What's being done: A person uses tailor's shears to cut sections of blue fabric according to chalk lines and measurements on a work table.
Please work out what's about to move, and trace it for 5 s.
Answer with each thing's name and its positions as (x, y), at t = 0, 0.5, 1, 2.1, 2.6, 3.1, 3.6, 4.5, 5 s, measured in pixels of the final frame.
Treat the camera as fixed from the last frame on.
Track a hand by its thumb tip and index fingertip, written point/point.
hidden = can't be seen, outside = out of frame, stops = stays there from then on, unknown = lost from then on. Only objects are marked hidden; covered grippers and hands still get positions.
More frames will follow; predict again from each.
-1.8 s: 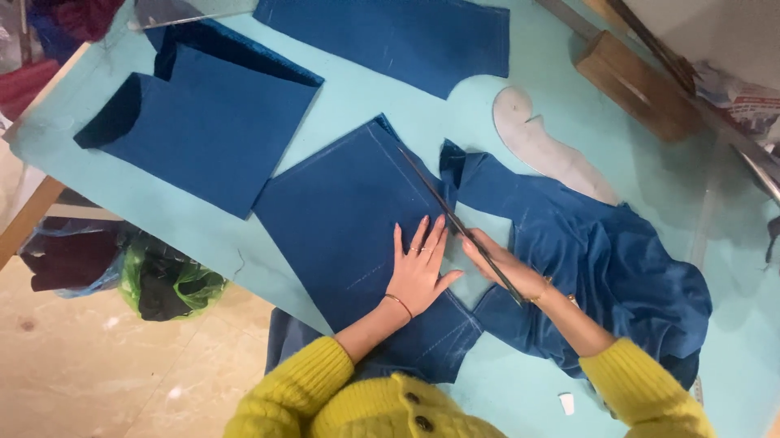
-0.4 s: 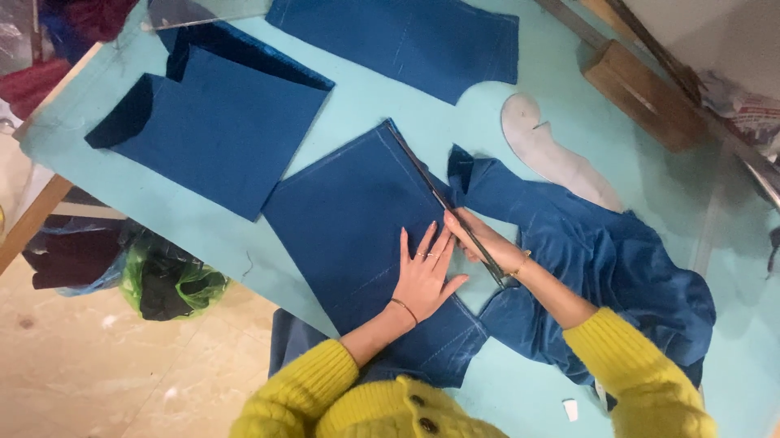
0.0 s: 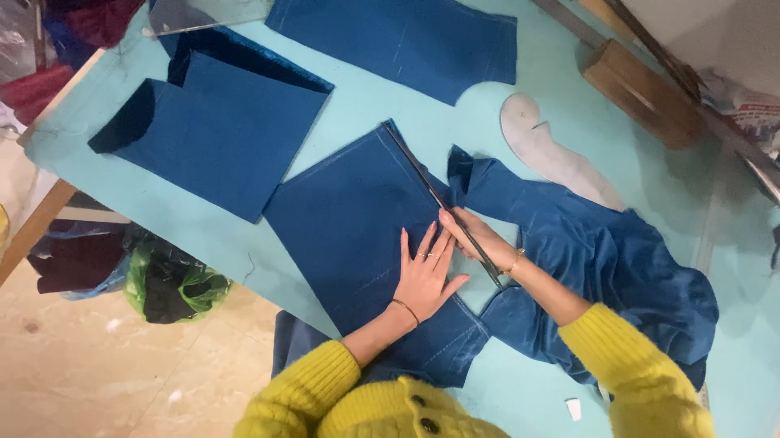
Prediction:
tailor's shears: (446, 208) (530, 211) (598, 230) (591, 228) stops
chalk-marked blue bodice panel: (366, 249) (370, 257) (377, 264) (387, 255) (389, 219) (392, 220) (407, 231) (421, 232) (466, 45)
crumpled blue fabric: (603, 268) (615, 287) (642, 307) (630, 307) stops
left hand: (470, 274)/(455, 235) (469, 284)/(463, 252) (435, 241)/(441, 218) (357, 167)/(344, 150) (323, 144)/(309, 135) (291, 183)/(286, 175) (292, 184)/(291, 180) (328, 141)/(340, 154) outside
right hand: (438, 211)/(443, 229) (521, 215)/(521, 225) (575, 256)/(609, 247) (473, 313)/(490, 319) (533, 336)/(540, 332) (481, 326)/(499, 326) (484, 306)/(511, 312) (539, 278)/(534, 282) (613, 98)/(612, 129)

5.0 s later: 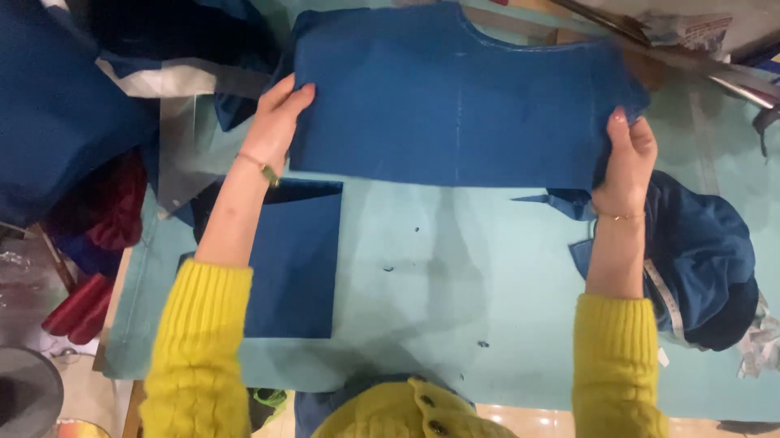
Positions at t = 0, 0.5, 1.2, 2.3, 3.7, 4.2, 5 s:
chalk-marked blue bodice panel: (457, 107) (437, 288) (460, 312) (515, 287) stops
chalk-marked blue bodice panel: (359, 93) (359, 93) (359, 93) (359, 93) (375, 101) (378, 108) (377, 313)
white measuring tape: (667, 302) (667, 302) (667, 302) (702, 337) (495, 291) stops
left hand: (313, 89)/(324, 77) (331, 301)/(331, 304) (424, 316)/(420, 287) (517, 342)/(519, 308) (333, 137)/(337, 134) (301, 134)/(315, 115) (293, 378)/(313, 360)
right hand: (614, 116)/(624, 142) (546, 294)/(557, 312) (579, 315)/(587, 310) (655, 299)/(655, 299) (476, 167)/(477, 162) (455, 137)/(459, 140) (450, 374)/(457, 368)

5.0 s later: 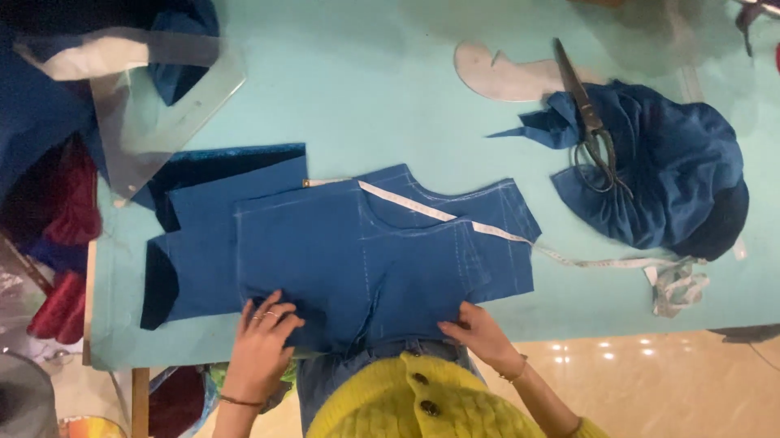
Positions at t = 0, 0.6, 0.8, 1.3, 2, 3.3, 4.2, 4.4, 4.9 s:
white measuring tape: (512, 237) (516, 240) (511, 240) (499, 227) (511, 257) (504, 258) (530, 241) stops
left hand: (282, 347)/(298, 327) (368, 279)/(370, 256) (401, 224)/(411, 200) (341, 197)/(336, 202) (384, 247)/(373, 251) (379, 232)/(376, 222) (370, 220)/(377, 206) stops
right hand: (437, 321)/(444, 315) (445, 234)/(452, 222) (428, 219)/(436, 215) (560, 240)/(556, 233) (415, 257)/(413, 254) (388, 232)/(392, 235) (381, 214)/(384, 219) (381, 215)/(383, 216) (395, 235)/(402, 225)

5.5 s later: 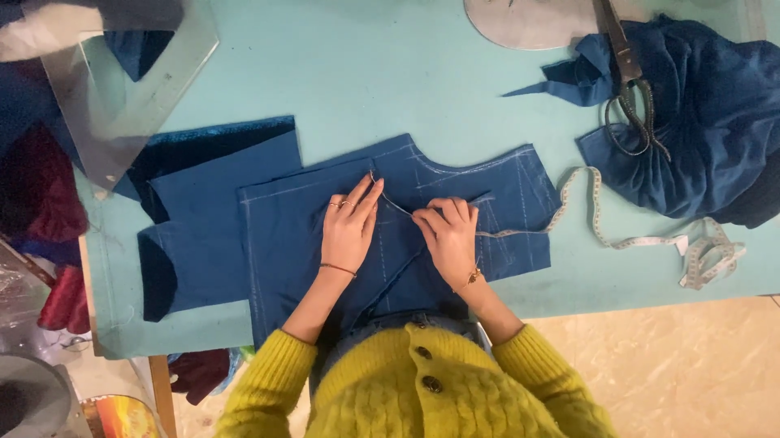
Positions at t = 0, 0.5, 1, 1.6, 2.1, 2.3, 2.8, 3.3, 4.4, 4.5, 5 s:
white measuring tape: (552, 224) (553, 224) (556, 221) (556, 221) (556, 219) (559, 218) (568, 199) (570, 195) (533, 190) stops
left hand: (371, 201)/(384, 180) (397, 213)/(409, 206) (408, 204)/(400, 213) (410, 203)/(400, 211) (435, 216)/(428, 217) (439, 214)/(431, 216) (438, 213)/(431, 215) (438, 212)/(432, 216) (403, 156)/(396, 149) (403, 155)/(396, 148) (398, 146)/(393, 147)
right hand: (420, 212)/(421, 215) (416, 217)/(415, 214) (434, 223)/(440, 214) (450, 215)/(451, 214) (451, 216)/(452, 215) (470, 215)/(473, 212) (504, 195)/(508, 203) (505, 195)/(506, 201) (422, 163)/(422, 163) stops

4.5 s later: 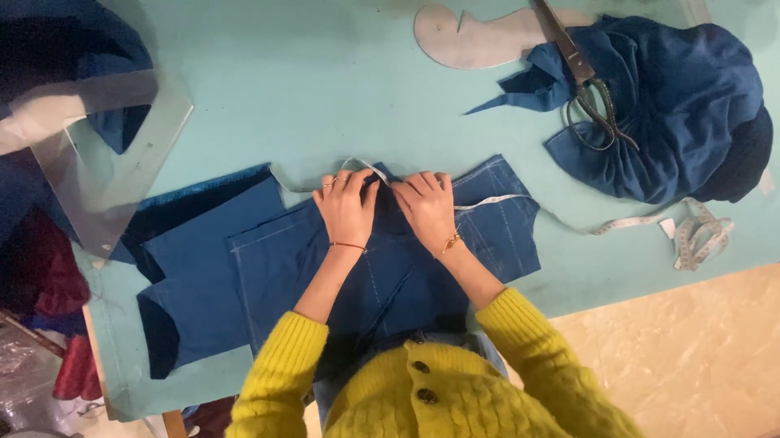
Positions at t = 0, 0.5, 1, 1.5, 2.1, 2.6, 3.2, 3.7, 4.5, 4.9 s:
white measuring tape: (506, 197) (505, 196) (502, 195) (504, 195) (505, 193) (505, 189) (512, 189) (496, 164) stops
left hand: (378, 183)/(371, 177) (373, 174)/(368, 176) (372, 170)/(367, 172) (373, 174)/(366, 170) (391, 177)/(381, 179) (389, 178)/(382, 179) (423, 186)/(418, 189) stops
right hand: (395, 186)/(395, 186) (395, 187)/(396, 188) (394, 182)/(397, 186) (393, 182)/(397, 187) (425, 199)/(430, 199) (429, 192)/(436, 196) (444, 193)/(449, 195) (509, 159)/(511, 161) stops

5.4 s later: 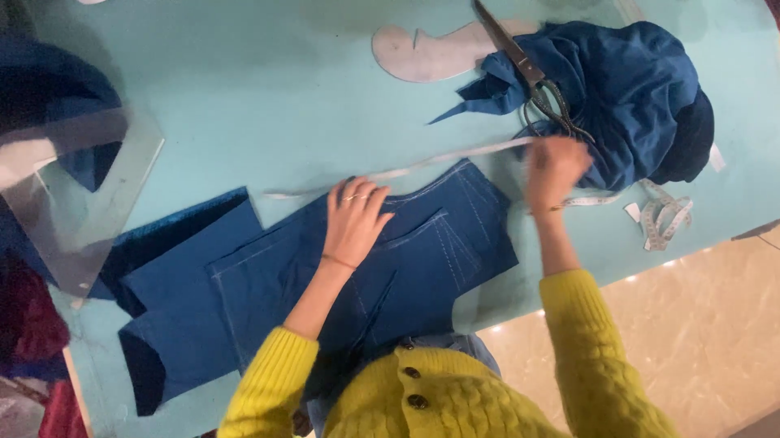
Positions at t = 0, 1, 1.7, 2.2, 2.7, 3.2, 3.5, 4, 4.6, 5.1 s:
chalk-marked blue bodice panel: (453, 201) (453, 201) (400, 228) (246, 29) (138, 99) stops
chalk-marked blue bodice panel: (350, 290) (393, 268) (408, 259) (286, 6) (251, 23) stops
thin blue fabric strip: (380, 304) (380, 304) (380, 304) (380, 304) (380, 304) (369, 307) (444, 176) (463, 165) stops
white measuring tape: (487, 148) (504, 123) stops
dark blue velvet remnant: (58, 103) (58, 103) (58, 103) (58, 103) (58, 103) (58, 103) (58, 103) (23, 79) (311, 165) (415, 196)
left hand: (389, 213)/(385, 193) (296, 252)/(275, 233) (303, 248)/(299, 228) (114, 37)/(94, 26) (235, 226)/(195, 207) (105, 221)/(82, 212) (34, 107)/outside outside (400, 252)/(398, 229) (424, 262)/(400, 229)
right hand: (540, 144)/(542, 145) (485, 209)/(502, 201) (494, 221)/(500, 203) outside (371, 167)/(368, 138) (371, 315)/(376, 307) (473, 157)/(473, 153) (526, 127)/(536, 104) (414, 227)/(431, 151) (498, 245)/(493, 272)

